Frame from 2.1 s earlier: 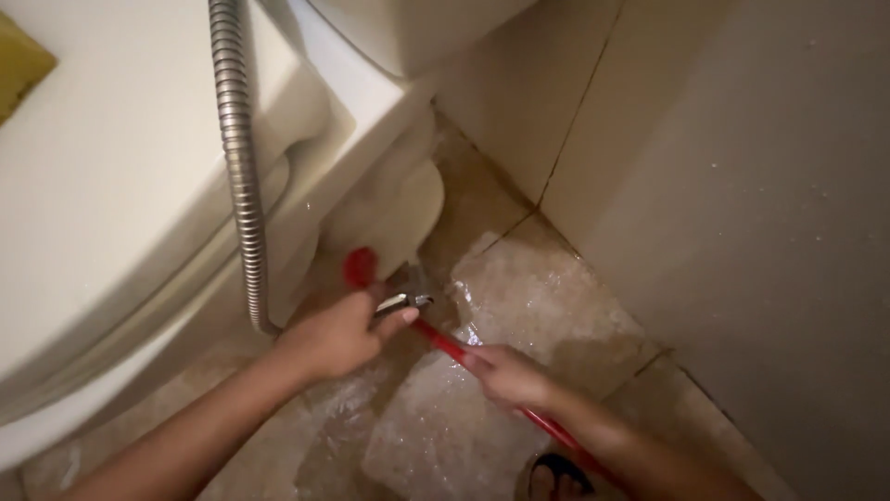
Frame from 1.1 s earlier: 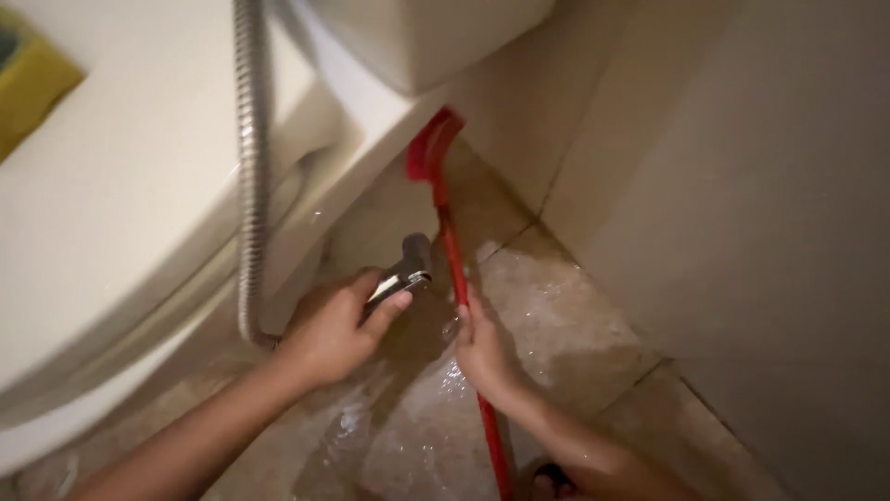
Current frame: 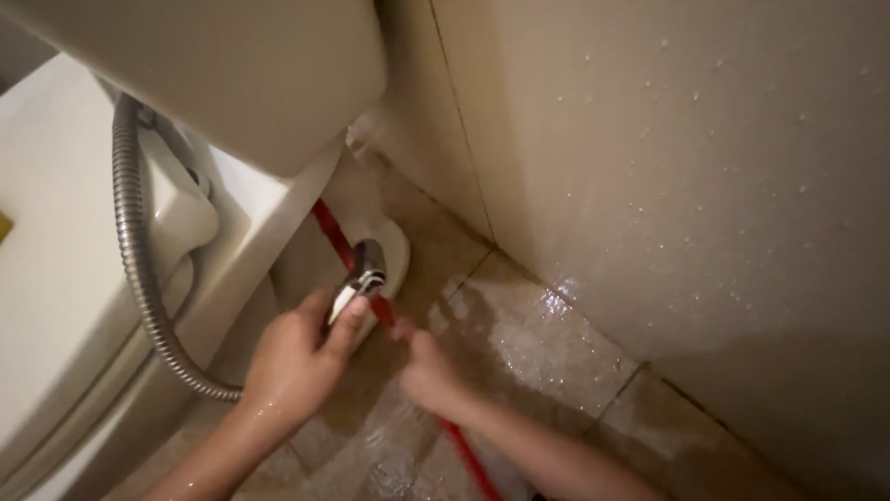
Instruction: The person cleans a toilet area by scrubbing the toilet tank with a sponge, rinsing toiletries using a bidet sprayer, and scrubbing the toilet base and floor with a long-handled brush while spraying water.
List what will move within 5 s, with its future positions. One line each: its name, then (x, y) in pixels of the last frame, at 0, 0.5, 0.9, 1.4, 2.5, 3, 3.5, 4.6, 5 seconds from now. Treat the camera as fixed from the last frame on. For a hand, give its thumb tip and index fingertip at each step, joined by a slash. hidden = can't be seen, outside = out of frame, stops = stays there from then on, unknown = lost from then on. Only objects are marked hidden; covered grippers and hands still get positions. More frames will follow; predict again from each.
red long-handled brush: (403, 345) (391, 337) (420, 309) (428, 313) (422, 405) (444, 362) (453, 396) (541, 270) (536, 273)
chrome bidet sprayer with hose: (353, 289) (343, 284) (341, 281) (357, 286) (353, 304) (315, 335) (317, 337) (324, 347) (313, 341)
left hand: (362, 303)/(342, 311) (351, 298)/(330, 319) (347, 297)/(327, 317) (360, 293)/(346, 304) (362, 308)/(344, 322) (332, 347)/(313, 355) (329, 346)/(313, 359) (334, 358)/(324, 361) (323, 355)/(312, 363)
right hand: (413, 353)/(400, 321) (370, 334)/(365, 310) (406, 306)/(406, 281) (417, 299)/(412, 275) (407, 385)/(398, 358) (435, 370)/(432, 341) (443, 399)/(438, 369) (444, 274)/(454, 262) (437, 280)/(444, 271)

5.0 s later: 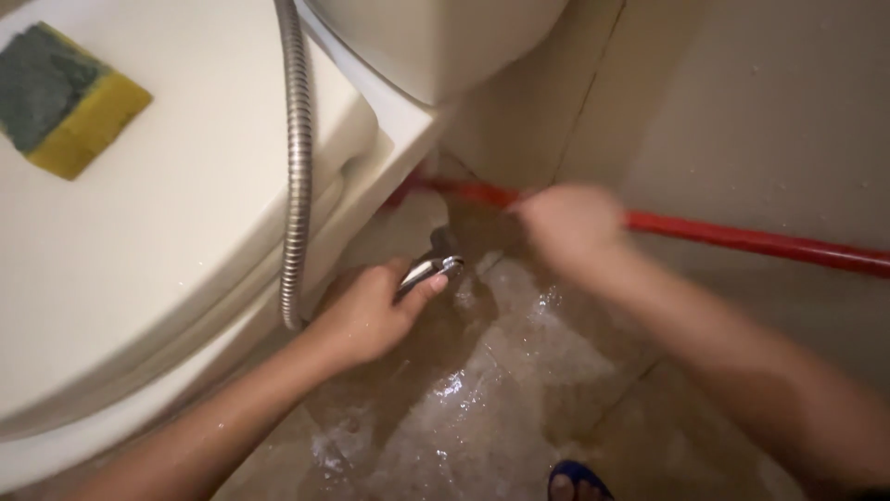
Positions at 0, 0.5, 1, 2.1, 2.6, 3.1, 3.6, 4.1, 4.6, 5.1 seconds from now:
red long-handled brush: (633, 221) (645, 225) (618, 222) (559, 362) (554, 250) (542, 260) (555, 280) (541, 245) (541, 274) (535, 317)
chrome bidet sprayer with hose: (423, 270) (419, 257) (432, 270) (444, 257) (507, 192) (504, 191) (484, 200) (483, 212) (461, 250) (445, 281)
left hand: (441, 282)/(413, 295) (437, 272)/(408, 283) (446, 279)/(415, 290) (471, 260)/(436, 268) (530, 197)/(473, 227) (526, 194)/(466, 227) (503, 203)/(448, 241) (502, 219)/(452, 243) (483, 258)/(439, 279) (464, 290)/(423, 304)
right hand: (526, 225)/(530, 218) (527, 215)/(552, 218) (506, 215)/(529, 213) (551, 354)/(554, 342) (545, 244)/(533, 237) (531, 247)/(520, 243) (530, 260)/(524, 257) (521, 229)/(511, 225) (525, 254)/(517, 244) (520, 303)/(520, 292)

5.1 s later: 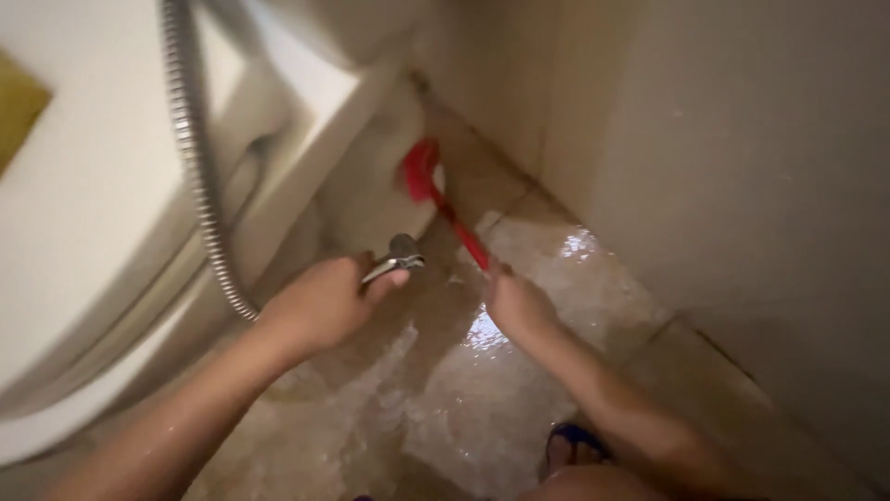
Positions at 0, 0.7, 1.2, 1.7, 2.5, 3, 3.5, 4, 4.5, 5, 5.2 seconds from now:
red long-handled brush: (508, 292) (513, 305) (505, 359) (468, 330) (412, 396) (420, 384) (480, 377) (577, 266) (438, 326) (441, 332) (458, 313)
chrome bidet sprayer with hose: (388, 264) (386, 286) (380, 292) (356, 340) (312, 391) (310, 390) (288, 381) (251, 446) (249, 450) (264, 431) (268, 413)
left hand: (402, 274)/(371, 285) (402, 293)/(370, 307) (391, 298)/(365, 306) (365, 359)/(337, 362) (310, 415)/(291, 403) (307, 413)/(286, 412) (290, 396)/(290, 396) (226, 468)/(245, 457) (229, 488)/(227, 475) (249, 463)/(252, 451) (263, 443)/(260, 423)
right hand: (492, 278)/(495, 267) (496, 280)/(495, 269) (491, 334)/(491, 328) (463, 289)/(455, 296) (410, 361)/(409, 343) (409, 361)/(417, 344) (456, 351)/(461, 338) (543, 272)/(558, 265) (419, 323)/(434, 322) (401, 346)/(413, 337) (427, 329)/(435, 317)

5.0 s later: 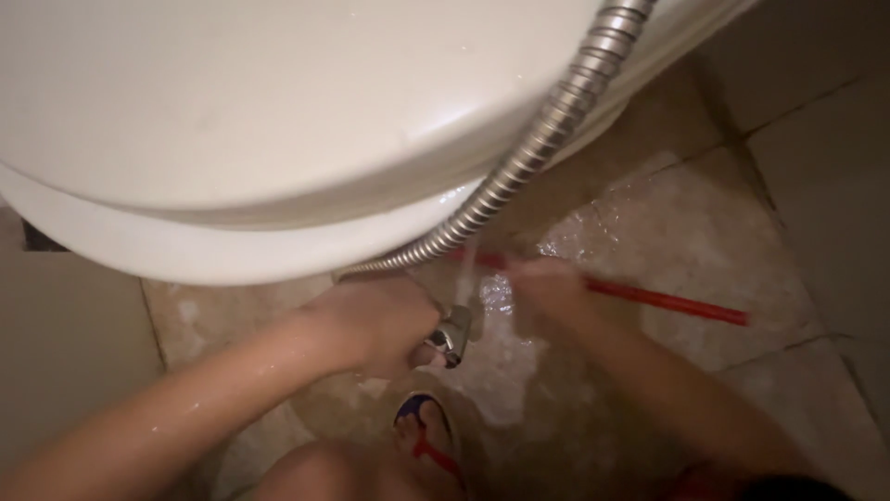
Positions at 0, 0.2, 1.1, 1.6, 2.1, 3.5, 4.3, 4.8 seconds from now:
red long-handled brush: (570, 280) (599, 268) (611, 284) (664, 249) (699, 242) (596, 208) (573, 309) (642, 294)
chrome bidet sprayer with hose: (439, 337) (454, 321) (587, 245) (632, 214) (739, 172) (775, 161) (695, 200) (617, 235)
left hand: (426, 367)/(418, 352) (454, 354)/(437, 327) (608, 259)/(580, 237) (651, 242)/(598, 224) (750, 218)/(700, 178) (791, 200)/(729, 171) (715, 234)/(656, 215) (637, 267)/(578, 237)
right hand: (523, 280)/(532, 274) (559, 273)/(566, 262) (599, 264)/(589, 254) (677, 243)/(652, 265) (711, 245)/(678, 269) (601, 179)/(588, 173) (558, 294)/(552, 295) (637, 260)/(619, 288)

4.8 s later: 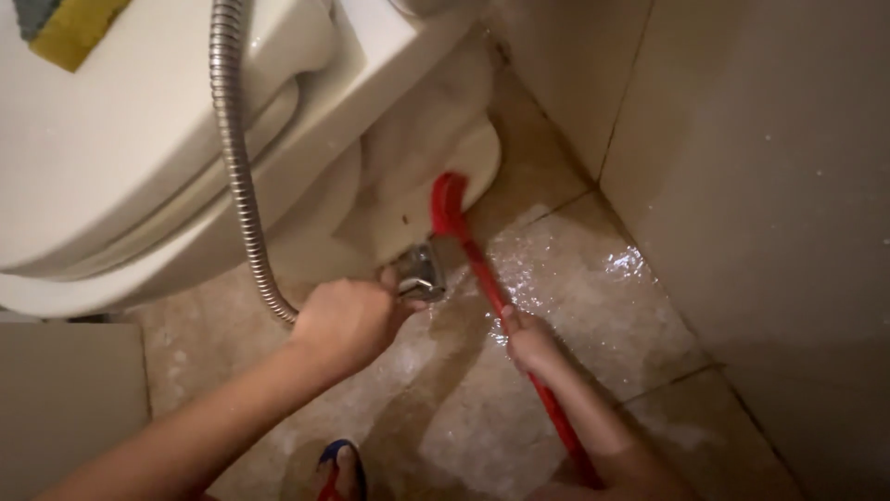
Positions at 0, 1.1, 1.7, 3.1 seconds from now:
red long-handled brush: (520, 338) (486, 319) (550, 315) (496, 205)
chrome bidet sprayer with hose: (409, 283) (377, 307) (318, 333) (196, 324)
left hand: (420, 308)/(382, 288) (385, 325)/(352, 326) (319, 358)/(289, 343) (186, 355)/(187, 311)
right hand: (508, 306)/(503, 335) (458, 300)/(454, 296) (495, 307)/(491, 281) (413, 239)/(376, 213)

